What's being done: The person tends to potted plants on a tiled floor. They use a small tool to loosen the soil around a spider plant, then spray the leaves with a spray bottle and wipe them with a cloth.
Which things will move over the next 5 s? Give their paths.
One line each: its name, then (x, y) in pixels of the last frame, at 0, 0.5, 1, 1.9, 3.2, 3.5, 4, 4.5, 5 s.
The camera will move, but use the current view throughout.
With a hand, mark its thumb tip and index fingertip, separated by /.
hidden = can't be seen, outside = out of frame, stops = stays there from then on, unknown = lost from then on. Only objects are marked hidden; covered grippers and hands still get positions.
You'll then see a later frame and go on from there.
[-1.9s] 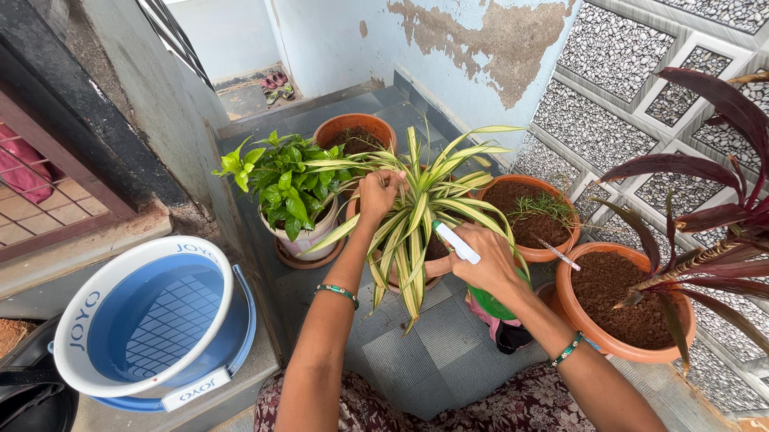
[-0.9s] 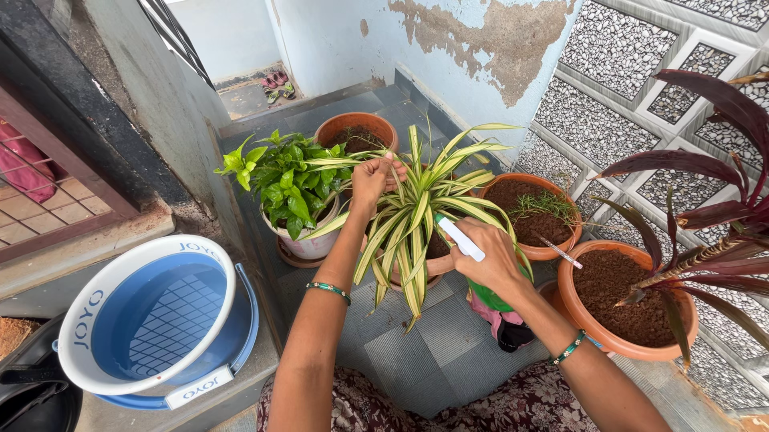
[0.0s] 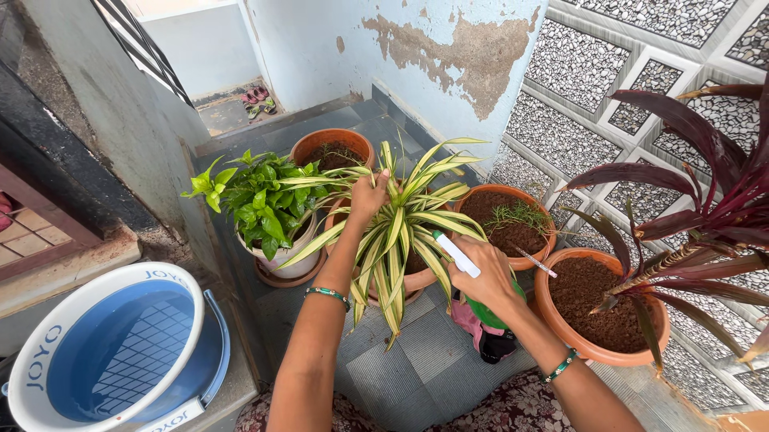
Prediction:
green spray bottle with white trigger head: (481, 292) (496, 292) (492, 295) (496, 298) (489, 309) (487, 303) (483, 295) (477, 289) (474, 290)
left hand: (388, 168)/(396, 187) (428, 186)/(408, 173) (405, 172)/(395, 177) (427, 165)/(417, 155) (395, 177)/(393, 182) (399, 173)/(398, 181) (389, 164)/(382, 160) (391, 155)/(391, 161) (373, 137)/(389, 149)
right hand: (454, 262)/(453, 252) (477, 264)/(469, 247) (470, 266)/(463, 250) (476, 269)/(468, 259) (467, 283)/(459, 274) (466, 282)/(459, 269) (460, 269)/(455, 260) (452, 261)/(445, 246) (448, 264)/(439, 250)

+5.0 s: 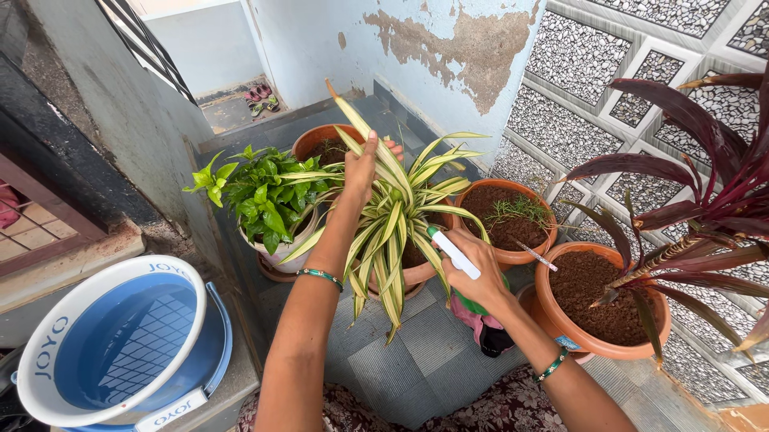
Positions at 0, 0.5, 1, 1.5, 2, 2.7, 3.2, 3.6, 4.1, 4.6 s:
green spray bottle with white trigger head: (475, 283) (472, 283) (470, 282) (479, 287) (479, 298) (477, 294) (478, 291) (477, 289) (478, 289) (503, 295)
left hand: (373, 132)/(390, 143) (384, 134)/(389, 140) (381, 125)/(393, 162) (429, 196)/(419, 168) (416, 198)/(419, 192) (408, 195)/(408, 189) (404, 178)/(403, 191) (406, 180)/(401, 191) (401, 169)/(405, 181) (437, 153)/(437, 161)
right hand: (449, 258)/(440, 244) (449, 257)/(439, 238) (449, 257)/(438, 239) (461, 260)/(453, 242) (459, 268)/(454, 252) (455, 266)/(446, 256) (458, 263)/(451, 256) (454, 263)/(448, 255) (452, 258)/(445, 251) (486, 266)/(477, 253)

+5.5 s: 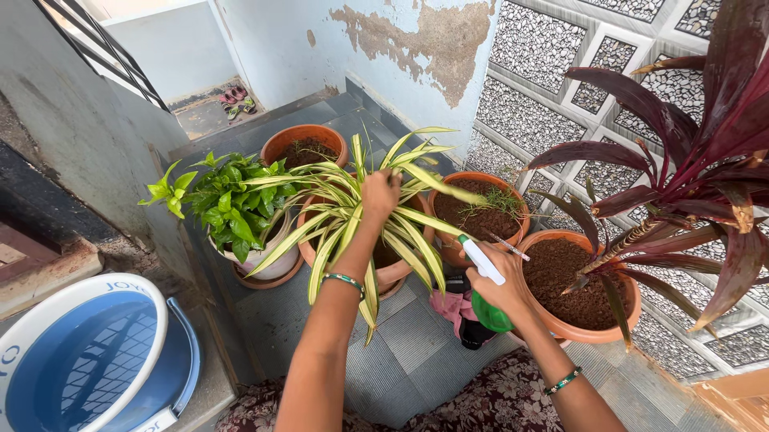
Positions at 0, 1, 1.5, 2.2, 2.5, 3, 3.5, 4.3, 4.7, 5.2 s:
green spray bottle with white trigger head: (490, 293) (459, 278) (456, 275) (436, 252) (432, 249) (431, 249) (433, 254) (493, 298) (493, 299) (494, 290)
left hand: (398, 175)/(393, 176) (366, 155)/(375, 163) (360, 148)/(369, 155) (353, 135)/(355, 140) (351, 133)/(351, 140) (337, 116)/(347, 122) (321, 110)/(346, 122) (410, 253)/(395, 252) (400, 226)/(405, 238) (404, 231)/(410, 242)
right hand: (473, 271)/(466, 254) (434, 254)/(426, 241) (432, 249)/(422, 236) (416, 223)/(407, 213) (415, 225)/(403, 207) (412, 221)/(401, 204) (414, 224)/(406, 215) (476, 280)/(463, 262) (466, 288)/(455, 276) (466, 280)/(453, 266)

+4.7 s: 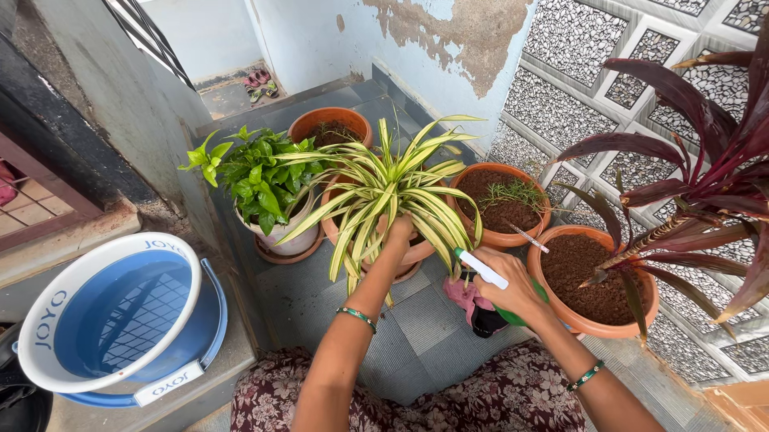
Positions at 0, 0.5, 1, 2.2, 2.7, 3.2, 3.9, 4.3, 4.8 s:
green spray bottle with white trigger head: (507, 290) (509, 281) (505, 278) (520, 281) (515, 279) (509, 282) (487, 271) (479, 265) (477, 260)
left hand: (417, 216)/(422, 228) (421, 221)/(426, 231) (420, 222)/(424, 231) (431, 212)/(422, 211) (421, 204)/(420, 198) (440, 200)/(432, 193) (403, 161)/(401, 174) (402, 146)/(395, 161) (408, 138)/(397, 155)
right hand: (481, 277)/(471, 265) (481, 270)/(469, 255) (477, 269)/(468, 255) (492, 264)/(480, 251) (490, 260)/(479, 248) (486, 261)/(477, 248) (468, 246)/(458, 233) (461, 242)/(451, 226) (459, 232)/(451, 219)

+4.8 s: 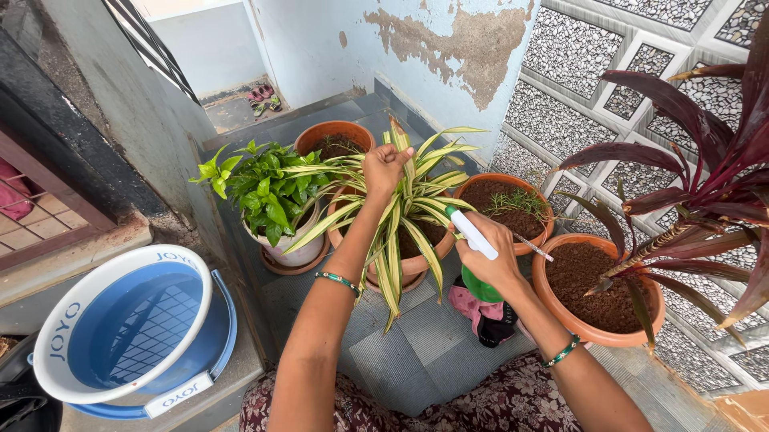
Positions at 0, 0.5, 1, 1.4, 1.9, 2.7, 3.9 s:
green spray bottle with white trigger head: (482, 265) (479, 263) (484, 268) (499, 289) (492, 288) (481, 275) (495, 297)
left hand: (411, 147)/(402, 163) (407, 132)/(408, 150) (408, 124)/(421, 154) (370, 187)/(369, 181) (403, 208)/(416, 197) (377, 151)/(391, 168) (413, 204)/(405, 182)
right hand: (463, 238)/(456, 225) (462, 233)/(455, 219) (467, 242)/(457, 228) (472, 267)/(461, 259) (465, 267)/(454, 257) (456, 256)/(449, 248) (470, 282)/(460, 271)

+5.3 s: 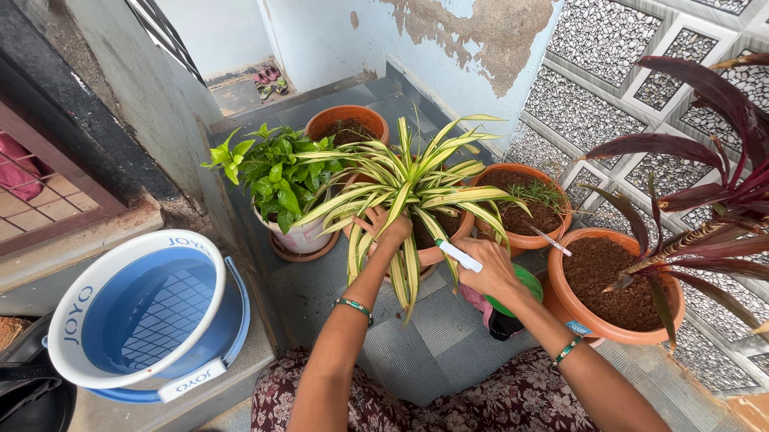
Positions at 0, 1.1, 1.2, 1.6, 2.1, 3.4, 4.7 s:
green spray bottle with white trigger head: (495, 281) (494, 282) (496, 280) (497, 285) (494, 283) (508, 266) (511, 266)
left hand: (406, 212)/(388, 200) (409, 222)/(397, 214) (410, 229)/(400, 226) (411, 221)/(399, 207) (415, 235)/(400, 228) (438, 172)/(435, 183) (431, 150)/(423, 167)
right hand: (460, 259)/(453, 251) (464, 271)/(451, 258) (466, 271)/(452, 258) (467, 273)/(457, 269) (461, 267)/(452, 261) (482, 241)/(473, 232) (483, 248)/(472, 240)

